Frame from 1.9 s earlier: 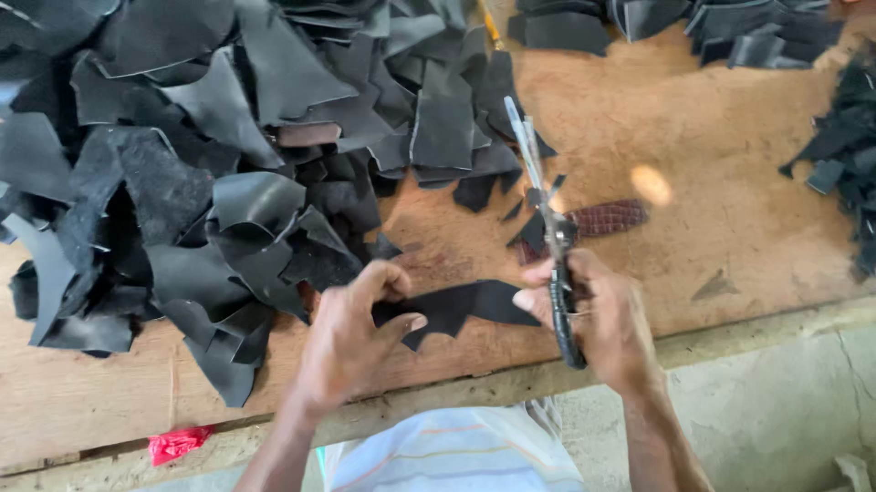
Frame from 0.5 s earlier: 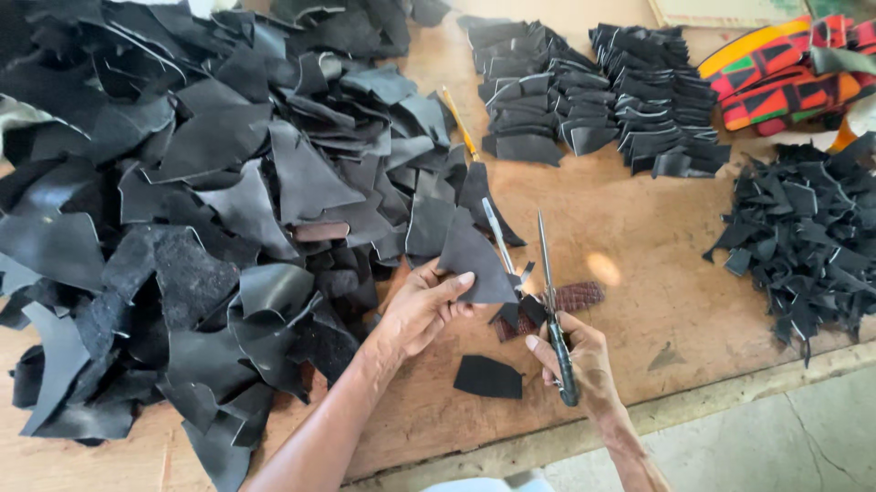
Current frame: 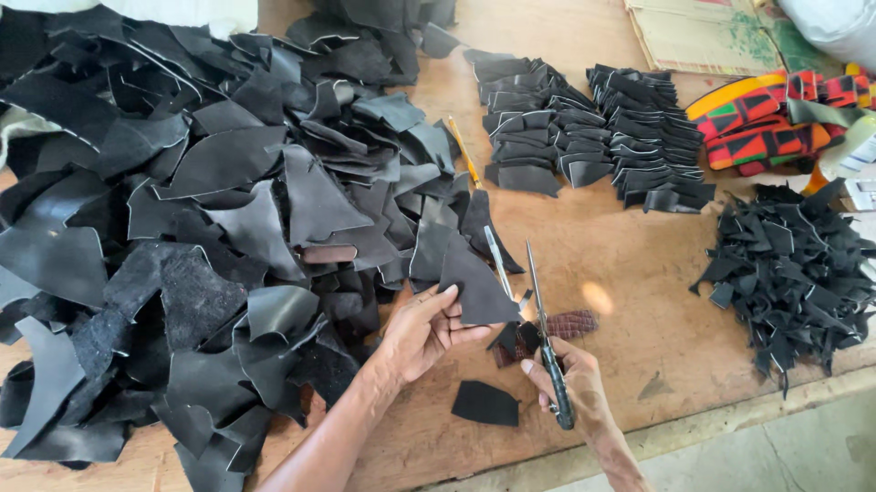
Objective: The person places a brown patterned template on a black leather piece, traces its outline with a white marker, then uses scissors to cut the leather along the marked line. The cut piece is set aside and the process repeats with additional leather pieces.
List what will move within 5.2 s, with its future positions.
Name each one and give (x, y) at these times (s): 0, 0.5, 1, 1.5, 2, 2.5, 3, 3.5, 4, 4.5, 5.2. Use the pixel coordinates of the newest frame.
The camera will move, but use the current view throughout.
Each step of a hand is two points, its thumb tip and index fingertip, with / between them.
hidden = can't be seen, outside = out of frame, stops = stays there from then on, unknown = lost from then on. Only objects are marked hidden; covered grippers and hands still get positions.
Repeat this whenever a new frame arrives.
black-handled scissors: (545, 344) (550, 345) (542, 406) (532, 408) (529, 404) (610, 325) (605, 341) (545, 396) (548, 400) (567, 418) (544, 420)
jagged black leather piece: (474, 284) (469, 292) (472, 295) (470, 293) (471, 294) (516, 386) (492, 321) (500, 314) (497, 318) (495, 296) (499, 306)
left hand: (452, 283)/(469, 286) (466, 313)/(474, 290) (483, 324)/(481, 297) (483, 321)/(480, 293) (482, 322)/(480, 293) (505, 413)/(526, 378) (511, 325)/(527, 333) (516, 326)/(532, 341) (515, 333)/(525, 332) (509, 324)/(512, 317) (507, 336)/(510, 309)
right hand: (524, 363)/(537, 371) (525, 369)/(535, 375) (518, 447)/(532, 443) (508, 447)/(525, 446) (507, 445)/(523, 443) (562, 358)/(569, 339) (562, 363)/(560, 353) (515, 431)/(515, 403) (516, 425)/(521, 428) (537, 453)/(540, 442) (520, 456)/(521, 444)

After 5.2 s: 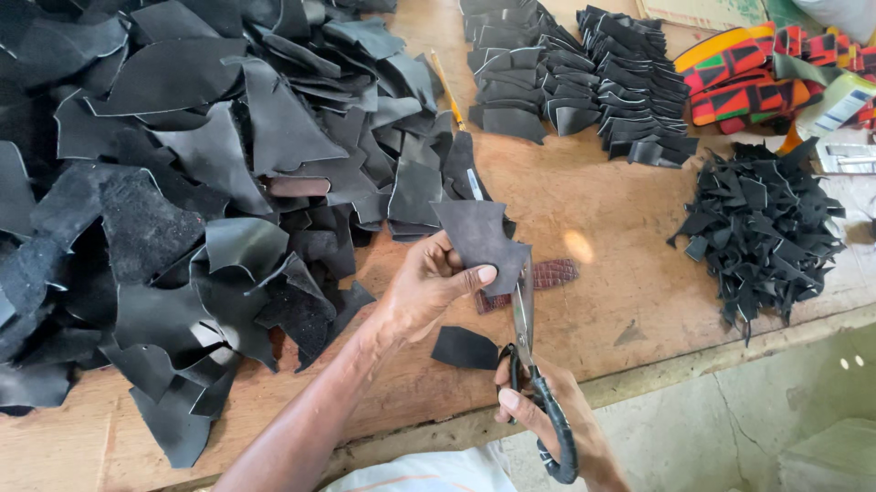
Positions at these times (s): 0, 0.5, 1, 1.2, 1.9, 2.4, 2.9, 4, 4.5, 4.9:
black-handled scissors: (526, 358) (525, 359) (521, 359) (521, 359) (545, 345) (566, 339) (522, 361) (528, 352) (526, 349) (526, 345)
jagged black leather piece: (483, 242) (483, 245) (483, 245) (482, 244) (495, 262) (506, 277) (483, 246) (484, 234) stops
left hand: (492, 273)/(494, 246) (491, 275)/(494, 248) (492, 276)/(496, 245) (493, 276)/(496, 243) (498, 295)/(505, 264) (508, 308)/(515, 277) (490, 273)/(494, 238) (496, 265)/(496, 233) (499, 263)/(496, 226) (498, 262)/(495, 222)
right hand: (501, 392)/(502, 383) (501, 393)/(498, 385) (498, 392)/(501, 388) (497, 392)/(500, 386) (519, 380)/(511, 372) (540, 370)/(533, 362) (496, 392)/(505, 389) (500, 383)/(511, 390) stops

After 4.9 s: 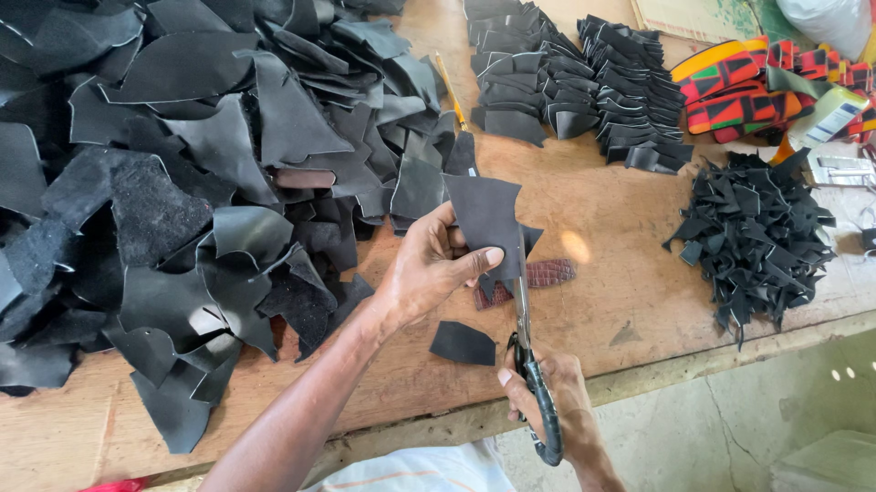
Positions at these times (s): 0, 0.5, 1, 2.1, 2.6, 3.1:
jagged black leather piece: (489, 221) (492, 220) (502, 233) stops
left hand: (499, 253)/(497, 216) (501, 249)/(476, 198) (504, 261)/(500, 225) (507, 264)/(503, 222) stops
right hand: (500, 373)/(508, 380) (498, 372)/(503, 383) (498, 364)/(503, 371) (499, 354)/(504, 364) (501, 357)/(503, 368) (500, 349)/(504, 363)

